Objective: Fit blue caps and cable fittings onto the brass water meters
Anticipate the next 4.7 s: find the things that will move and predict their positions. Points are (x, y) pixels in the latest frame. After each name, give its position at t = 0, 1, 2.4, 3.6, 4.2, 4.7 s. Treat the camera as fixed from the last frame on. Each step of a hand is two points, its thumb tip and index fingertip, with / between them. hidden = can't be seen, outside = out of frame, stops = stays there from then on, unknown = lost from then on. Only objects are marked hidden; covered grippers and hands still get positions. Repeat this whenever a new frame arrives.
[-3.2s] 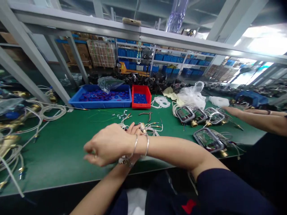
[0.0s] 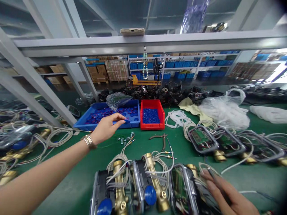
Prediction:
metal hex key: (212, 175) (249, 214) outside hidden hidden hidden
brass water meter with cables: (186, 191) outside (207, 203) (204, 203) stops
round blue cap: (126, 121) outside (210, 213) (208, 212) (207, 210) (206, 210)
left hand: (124, 121)/(124, 120) outside outside/(211, 208) outside/(211, 209) outside/(210, 211) outside/(210, 209)
right hand: (210, 187)/(205, 173) outside outside outside (221, 214)/outside (217, 214)/(211, 211)

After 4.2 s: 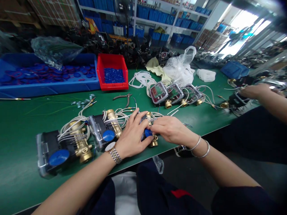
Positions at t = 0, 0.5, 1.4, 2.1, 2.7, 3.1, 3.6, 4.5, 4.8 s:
metal hex key: hidden hidden (99, 117) (172, 148) (161, 181) (135, 124) (149, 114) (147, 107) (151, 87)
brass water meter with cables: (146, 129) (146, 129) (147, 137) (147, 130) (147, 130) (147, 134) (148, 132) stops
left hand: (151, 138)/(149, 132) (151, 136)/(150, 132) (152, 135)/(149, 130) (153, 142)/(150, 133) (152, 142)/(150, 128) (152, 140)/(149, 124) (150, 143)/(148, 129) (151, 142)/(149, 128) (150, 144)/(150, 127)
right hand: (154, 131)/(151, 134) (153, 133)/(151, 133) (99, 119)/(102, 114) (183, 166)/(183, 157) outside (86, 120)/(97, 115) (136, 96)/(135, 101) (134, 97)/(131, 102) (143, 78)/(142, 85)

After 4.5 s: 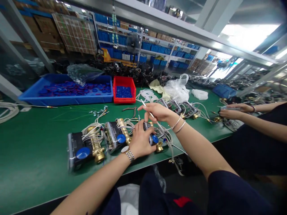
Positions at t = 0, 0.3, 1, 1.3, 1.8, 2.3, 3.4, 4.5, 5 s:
metal hex key: (152, 116) (156, 101) (157, 117) (155, 116) (153, 114) (164, 112) (111, 126) (95, 154) (92, 149)
left hand: (156, 145)/(154, 133) (154, 147)/(155, 133) (130, 94)/(129, 92) (131, 95)/(129, 93) (130, 90)/(128, 88) (94, 110)/(93, 110) (79, 159)/(84, 155) (79, 152)/(76, 139) (79, 155)/(75, 138)
right hand: (143, 109)/(140, 112) (151, 95)/(150, 100) (162, 117)/(156, 117) (160, 118)/(155, 118) (159, 118)/(155, 118) (170, 125)/(166, 118) (113, 136)/(116, 133) (105, 160)/(97, 151) (103, 159)/(95, 148)

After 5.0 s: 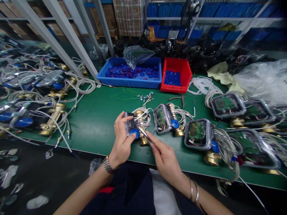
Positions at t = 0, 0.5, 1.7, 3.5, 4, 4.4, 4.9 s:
metal hex key: (144, 133) (142, 135) (150, 129) (173, 153) (173, 152) (191, 141) (188, 142)
left hand: (133, 134)/(132, 118) (133, 133)/(131, 118) (133, 139)/(131, 118) (180, 83)/(178, 80) (191, 78)/(188, 78) (190, 107)/(185, 106) (181, 121)/(182, 118)
right hand: (153, 146)/(146, 133) (155, 148)/(147, 133) (158, 146)/(150, 132) (188, 157)/(182, 153) (188, 157)/(183, 152) (201, 150)/(195, 147) (200, 150)/(195, 148)

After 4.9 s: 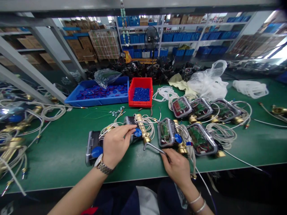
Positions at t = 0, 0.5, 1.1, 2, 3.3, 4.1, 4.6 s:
metal hex key: (155, 148) (154, 148) (151, 140) (146, 131) (145, 129) (179, 128) (169, 131)
brass water meter with cables: (137, 128) (137, 128) (137, 129) (138, 128) (137, 129) (131, 132) (132, 133)
brass water meter with cables: (171, 134) (171, 134) (171, 134) (171, 134) (171, 134) (170, 133) (159, 135)
round blue cap: (178, 138) (178, 138) (178, 138) (178, 138) (178, 138) (175, 136) (163, 140)
left hand: (135, 131)/(136, 128) (139, 135)/(140, 134) (138, 131)/(138, 132) (136, 131)/(136, 124) (137, 139)/(134, 122) (137, 135)/(143, 127) (145, 99)/(145, 100)
right hand: (164, 154)/(162, 152) (164, 154)/(161, 152) (157, 151)/(153, 138) (153, 147)/(148, 133) (155, 145)/(147, 131) (176, 133)/(177, 127) (167, 139)/(168, 130)

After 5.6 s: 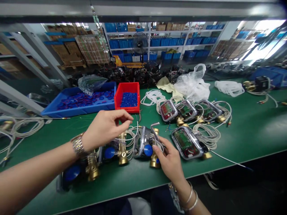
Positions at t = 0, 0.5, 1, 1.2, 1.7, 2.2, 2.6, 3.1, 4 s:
metal hex key: (157, 136) (156, 136) (156, 135) (156, 135) (161, 153) (154, 155) (158, 154) (158, 152) (144, 123)
brass water meter with cables: (78, 169) (78, 169) (78, 169) (78, 169) (78, 169) (78, 169) (78, 169) (78, 169) (72, 169)
round blue cap: (148, 150) (148, 150) (149, 149) (148, 149) (149, 150) (147, 151) (148, 150) (149, 149) (157, 148)
left hand: (130, 121)/(132, 120) (139, 159)/(139, 156) (150, 154)/(149, 153) (149, 155)/(151, 153) (150, 149)/(150, 149) (150, 154)/(150, 149) (149, 156)/(150, 149) (148, 157)/(149, 139) (70, 177)/(48, 165)
right hand: (155, 146)/(155, 137) (155, 147)/(155, 138) (155, 147)/(155, 138) (157, 147)/(156, 137) (167, 172)/(163, 155) (168, 173)/(161, 156) (170, 172)/(163, 156) (169, 170)/(162, 154) (157, 128)/(149, 125)

